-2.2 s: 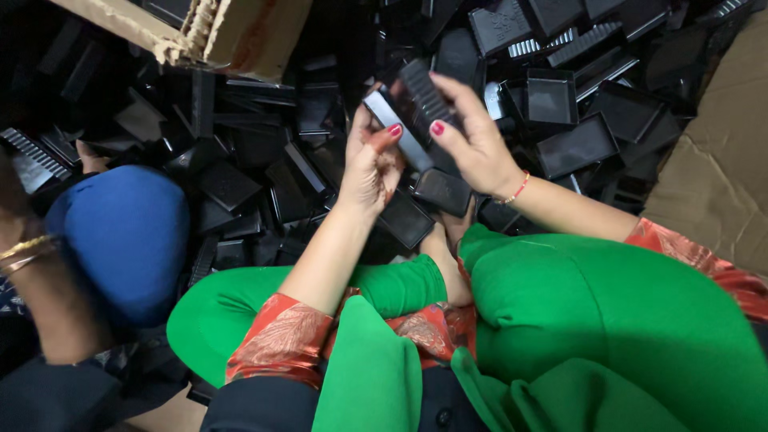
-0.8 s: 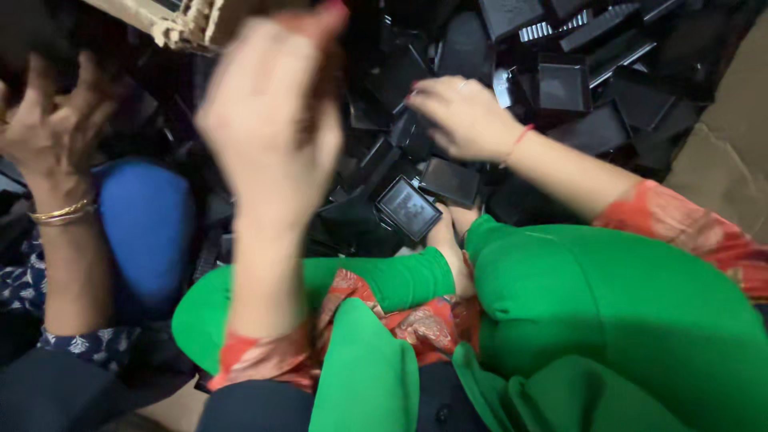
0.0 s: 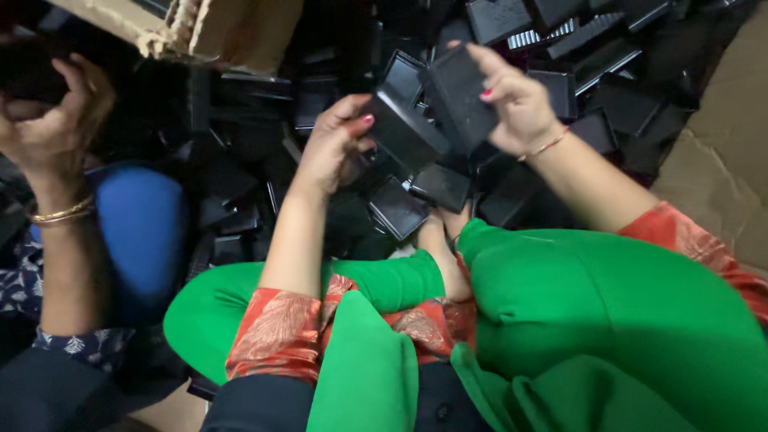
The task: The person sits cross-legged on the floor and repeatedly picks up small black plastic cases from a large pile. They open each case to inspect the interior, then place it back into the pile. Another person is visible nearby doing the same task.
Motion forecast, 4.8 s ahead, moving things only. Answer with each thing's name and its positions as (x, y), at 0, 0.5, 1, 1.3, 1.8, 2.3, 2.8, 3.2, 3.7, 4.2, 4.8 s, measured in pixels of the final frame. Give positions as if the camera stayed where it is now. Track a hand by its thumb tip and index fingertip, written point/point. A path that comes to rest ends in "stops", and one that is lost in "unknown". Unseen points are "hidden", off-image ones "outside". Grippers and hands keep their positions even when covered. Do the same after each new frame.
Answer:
black plastic case base: (404, 130) (414, 151) (421, 130) (422, 128) (421, 129) hidden hidden hidden hidden hidden hidden
black ribbed case half: (461, 98) (432, 136) (435, 119) (438, 116) (423, 110) hidden hidden hidden hidden hidden hidden
black plastic case base: hidden hidden hidden hidden hidden hidden hidden hidden (429, 92) (446, 89) (429, 125)
black ribbed case half: hidden hidden hidden hidden hidden hidden hidden hidden (401, 118) (418, 87) (431, 114)
left hand: (369, 120)/(378, 103) (413, 124)/(421, 110) (425, 127)/(406, 85) (427, 127)/(406, 89) (414, 120)/(386, 104) (260, 40)/(211, 3) (406, 97)/(382, 68) (466, 116)/(437, 84) (405, 114)/(391, 74) (454, 131)/(408, 46) (446, 132)/(396, 79)
right hand: (487, 96)/(456, 51) (428, 161)/(426, 87) (443, 133)/(427, 81) (452, 134)/(430, 82) (452, 151)/(432, 109) (476, 85)/(473, 58) (466, 99)/(456, 71) (478, 98)/(473, 61) (456, 114)/(437, 74) (456, 118)/(445, 59) (450, 156)/(436, 111)

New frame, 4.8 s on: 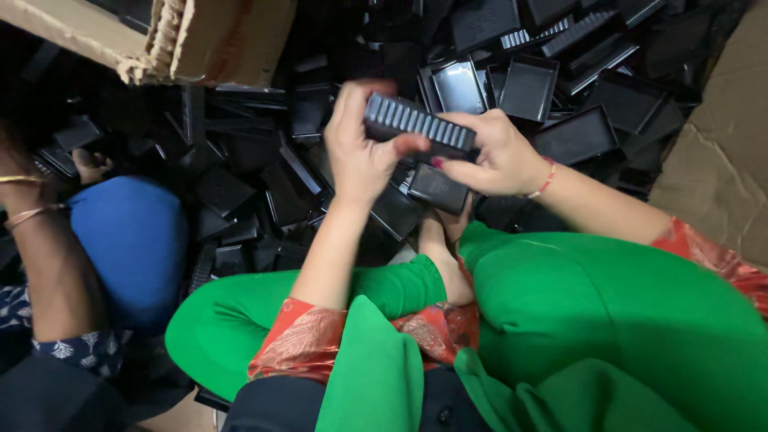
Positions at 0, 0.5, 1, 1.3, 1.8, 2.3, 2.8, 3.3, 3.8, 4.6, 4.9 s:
black ribbed case half: hidden (360, 125) (360, 125) (363, 119) (383, 80) (381, 93) (384, 87) (407, 108) hidden hidden hidden
black plastic case base: (458, 90) (458, 90) (445, 94) (434, 90) (410, 121) (434, 102) (397, 113) (404, 123) hidden hidden hidden
black plastic case base: hidden hidden hidden hidden hidden hidden hidden hidden (439, 92) (464, 84) (477, 55)
right hand: (440, 164)/(424, 119) (467, 80)/(466, 48) (453, 129)/(469, 116) (455, 90)/(468, 76) (417, 156)/(410, 83) (465, 106)/(427, 77) (436, 130)/(409, 80) (438, 157)/(424, 107) (460, 88)/(456, 60) (484, 101)/(469, 58) (477, 63)/(477, 30)

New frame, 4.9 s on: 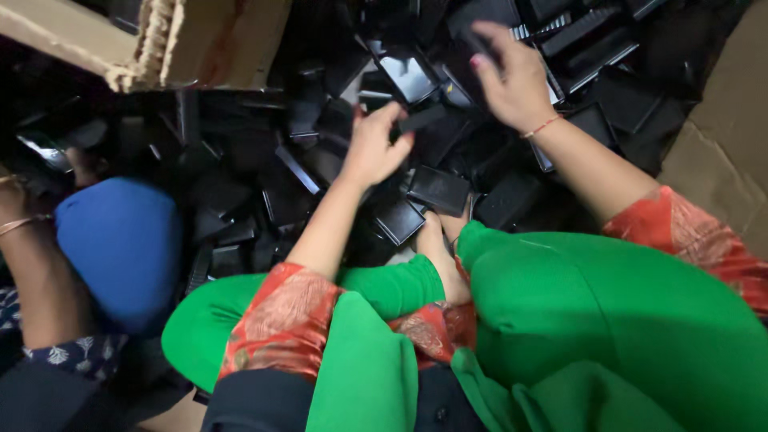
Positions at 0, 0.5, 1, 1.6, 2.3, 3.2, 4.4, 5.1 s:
black ribbed case half: (416, 121) (410, 130) (411, 128) (412, 108) (390, 108) (411, 127) hidden hidden
black plastic case base: (478, 54) (426, 121) (441, 119) (457, 99) (414, 115) (416, 117) hidden hidden
black ribbed case half: hidden hidden hidden hidden hidden hidden (358, 136) (399, 146)
left hand: (402, 135)/(399, 119) (361, 100)/(386, 75) (420, 116)/(402, 85) (436, 143)/(397, 61) (429, 144)/(378, 72) (412, 145)/(364, 81) (354, 120)/(360, 120) (396, 133)/(393, 102)
right hand: (478, 62)/(478, 29) (426, 110)/(410, 71) (438, 107)/(434, 70) (464, 100)/(453, 42) (430, 145)/(410, 88) (434, 159)/(418, 104) (421, 151)/(409, 134) (432, 115)/(433, 67)

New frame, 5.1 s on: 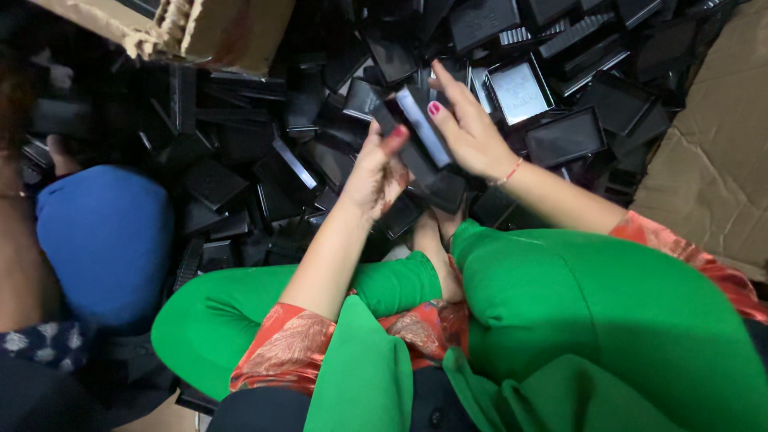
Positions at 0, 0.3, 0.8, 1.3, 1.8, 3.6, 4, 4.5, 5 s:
black ribbed case half: (398, 144) (403, 138) (395, 138) (401, 138) (417, 149) hidden hidden hidden hidden
black plastic case base: (422, 126) (431, 107) (415, 126) (414, 131) (417, 163) hidden hidden hidden hidden
black plastic case base: hidden hidden hidden hidden hidden (385, 160) (405, 150) (401, 160) hidden
black ribbed case half: hidden hidden hidden hidden hidden (469, 43) (418, 117) (407, 153) hidden
left hand: (398, 130)/(393, 101) (409, 138)/(384, 90) (412, 148)/(373, 84) (421, 158)/(377, 95) (425, 172)/(364, 131) (372, 147)/(373, 124) (400, 148)/(384, 111) (395, 155)/(376, 122) (304, 195)/(140, 112)
right hand: (432, 114)/(434, 67) (434, 134)/(425, 79) (434, 146)/(414, 97) (430, 156)/(410, 110) (447, 174)/(430, 139) (481, 62)/(463, 19) (429, 126)/(414, 92) (419, 184)/(397, 122) (464, 111)/(461, 74)

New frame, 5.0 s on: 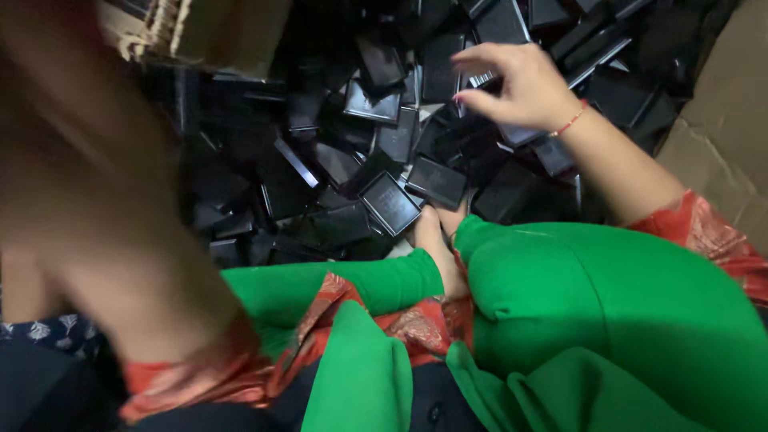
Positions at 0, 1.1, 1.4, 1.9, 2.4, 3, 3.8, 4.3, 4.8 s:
black ribbed case half: hidden (380, 143) (402, 141) (390, 131) (378, 142) hidden hidden hidden hidden
black plastic case base: hidden (468, 49) (463, 56) (402, 118) (388, 162) hidden hidden hidden hidden
black ribbed case half: hidden hidden hidden hidden hidden hidden (491, 39) (448, 78) (396, 125)
left hand: (290, 186)/(120, 104) (374, 118)/(372, 115) (404, 123)/(387, 111) (402, 141)/(377, 102) (374, 125)/(350, 127) (368, 139)/(328, 116) (378, 137)/(357, 119) (389, 157)/(375, 129) (377, 140)/(377, 121)
right hand: (467, 100)/(463, 62) (447, 91)/(456, 66) (467, 76)/(467, 23) (425, 159)/(400, 118) (431, 184)/(419, 155) (447, 120)/(449, 95) (425, 124)/(428, 115) unknown

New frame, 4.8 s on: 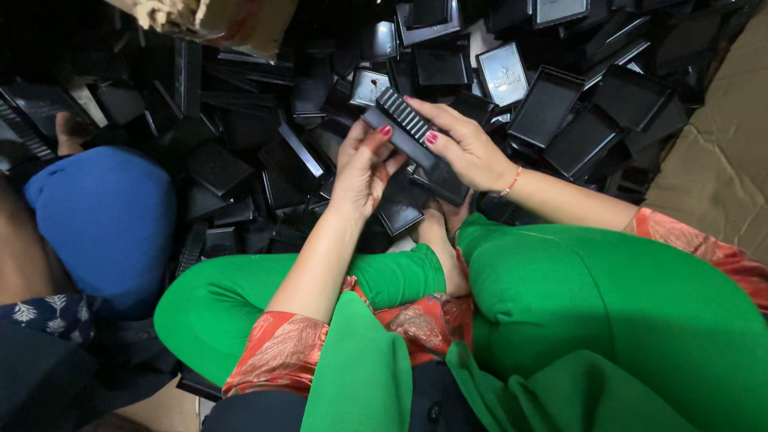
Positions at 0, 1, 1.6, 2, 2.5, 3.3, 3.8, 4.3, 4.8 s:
black plastic case half: (442, 182) (430, 173) (417, 133) (403, 85) hidden hidden hidden hidden hidden
black ribbed case half: hidden hidden hidden hidden hidden (354, 140) (403, 162) (403, 149) (399, 148)
black plastic case base: hidden hidden hidden hidden hidden (396, 84) (425, 129) (433, 109) (408, 131)
left hand: (384, 132)/(384, 112) (274, 85)/(186, 16) (400, 144)/(390, 124) (369, 136)/(367, 109) (377, 132)/(382, 121) (355, 125)/(325, 113) (391, 145)/(383, 112) (397, 152)/(382, 104) (403, 157)/(375, 108)
right hand: (430, 143)/(410, 103) (440, 196)/(437, 160) (442, 146)/(431, 135) (441, 131)/(425, 93) (465, 75)/(463, 52) (406, 123)/(399, 97) (455, 107)/(437, 81) (425, 148)/(415, 89) (422, 161)/(401, 116)

